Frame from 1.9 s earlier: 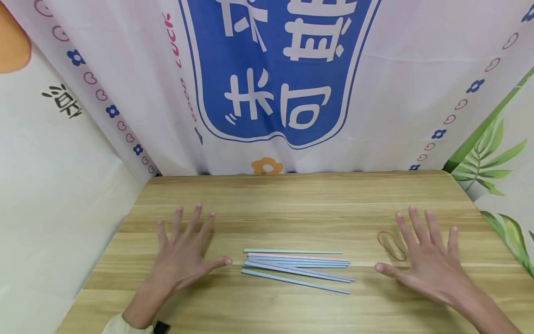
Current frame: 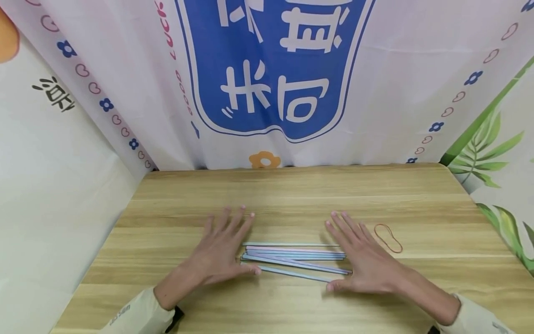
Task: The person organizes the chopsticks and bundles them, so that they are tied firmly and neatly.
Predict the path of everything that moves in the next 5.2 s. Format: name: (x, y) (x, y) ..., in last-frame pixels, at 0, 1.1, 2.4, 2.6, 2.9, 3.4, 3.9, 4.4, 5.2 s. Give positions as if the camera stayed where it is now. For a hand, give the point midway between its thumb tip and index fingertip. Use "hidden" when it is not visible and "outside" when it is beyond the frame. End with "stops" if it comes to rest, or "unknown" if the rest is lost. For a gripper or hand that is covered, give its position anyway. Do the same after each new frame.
left hand: (251, 240) (262, 251) (261, 258) (262, 258) (262, 259) (261, 255) (261, 256) (261, 254) (259, 246)
right hand: (319, 252) (314, 261) (313, 261) (312, 262) (313, 263) (312, 261) (314, 259) (313, 258) (313, 250)

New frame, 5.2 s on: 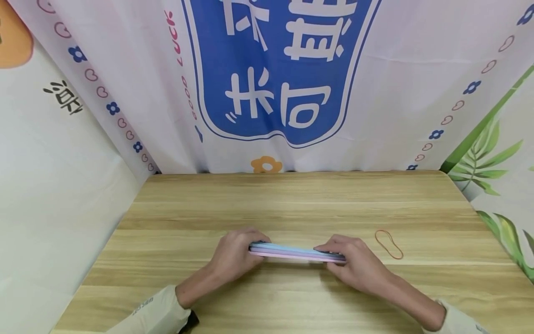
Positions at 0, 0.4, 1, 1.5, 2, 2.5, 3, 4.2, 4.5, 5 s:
bunch of pastel chopsticks: (294, 252) (295, 249) (296, 244) (300, 234) stops
left hand: (260, 249) (265, 247) (268, 241) (273, 232) (278, 237) (275, 234) (270, 230) (268, 230) (271, 236) (274, 236)
right hand: (314, 254) (313, 252) (310, 246) (313, 235) (310, 238) stops

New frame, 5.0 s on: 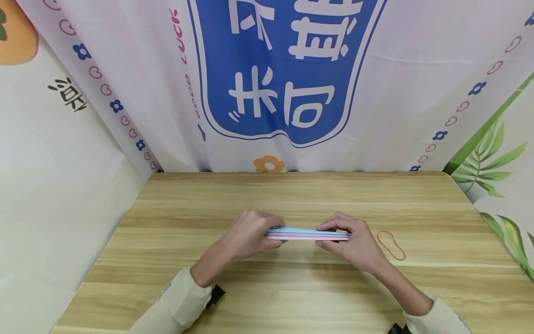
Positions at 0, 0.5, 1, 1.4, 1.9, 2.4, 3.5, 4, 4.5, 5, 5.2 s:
bunch of pastel chopsticks: (302, 235) (301, 227) (302, 227) (303, 227) (302, 222) (302, 225) (299, 226) (299, 228) (301, 230) stops
red rubber band: (391, 245) (391, 245) (391, 245) (391, 245) (391, 245) (391, 245) (391, 245) (390, 246) (388, 242) (366, 226) (358, 226)
right hand: (309, 237) (323, 219) (333, 219) (338, 214) (339, 210) (336, 214) (370, 229) (373, 232) (372, 228) (356, 214) (349, 211)

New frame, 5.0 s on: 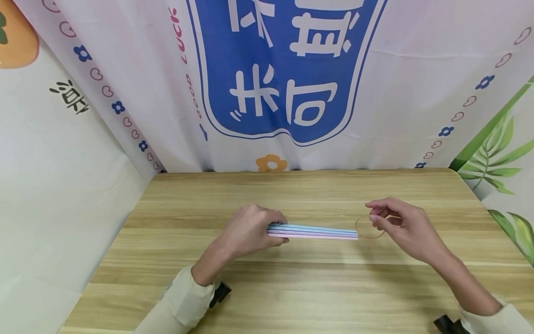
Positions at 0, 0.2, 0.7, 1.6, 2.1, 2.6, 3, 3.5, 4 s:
bunch of pastel chopsticks: (306, 232) (308, 232) (305, 225) (298, 214) (299, 218) (296, 215) (295, 209) (301, 210) (303, 217)
red rubber band: (371, 226) (363, 227) (352, 228) (338, 223) (332, 227) (328, 229) (330, 222) (334, 221) (345, 226)
left hand: (280, 234) (281, 234) (280, 229) (273, 221) (274, 223) (272, 223) (271, 217) (272, 215) (274, 219)
right hand: (361, 213) (353, 210) (339, 216) (333, 225) (322, 248) (316, 232) (324, 226) (330, 217) (345, 216)

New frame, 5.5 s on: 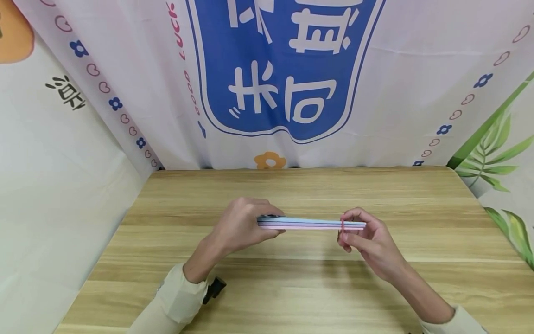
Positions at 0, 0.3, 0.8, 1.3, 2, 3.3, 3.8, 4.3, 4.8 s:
bunch of pastel chopsticks: (305, 224) (304, 221) (300, 214) (298, 210) (300, 208) (304, 216) (304, 222) (305, 225) (307, 232)
red rubber band: (343, 229) (341, 227) (337, 222) (337, 220) (346, 205) (349, 219) (350, 221) (350, 225) (347, 236)
left hand: (276, 225) (275, 222) (272, 218) (271, 216) (272, 213) (274, 219) (273, 223) (275, 225) (278, 230)
right hand: (333, 229) (333, 228) (326, 239) (331, 228) (347, 206) (353, 206) (347, 212) (346, 227) (351, 239)

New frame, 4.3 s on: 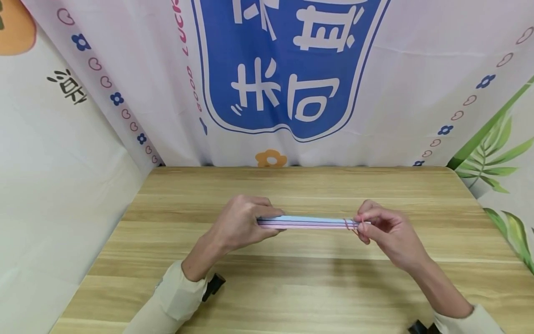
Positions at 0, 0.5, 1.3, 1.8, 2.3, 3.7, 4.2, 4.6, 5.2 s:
red rubber band: (352, 224) (349, 235) (341, 224) (328, 226) (324, 219) (329, 224) stops
right hand: (348, 225) (352, 237) (333, 226) (315, 227) (317, 221) (315, 225) (321, 224) (317, 224) (315, 225)

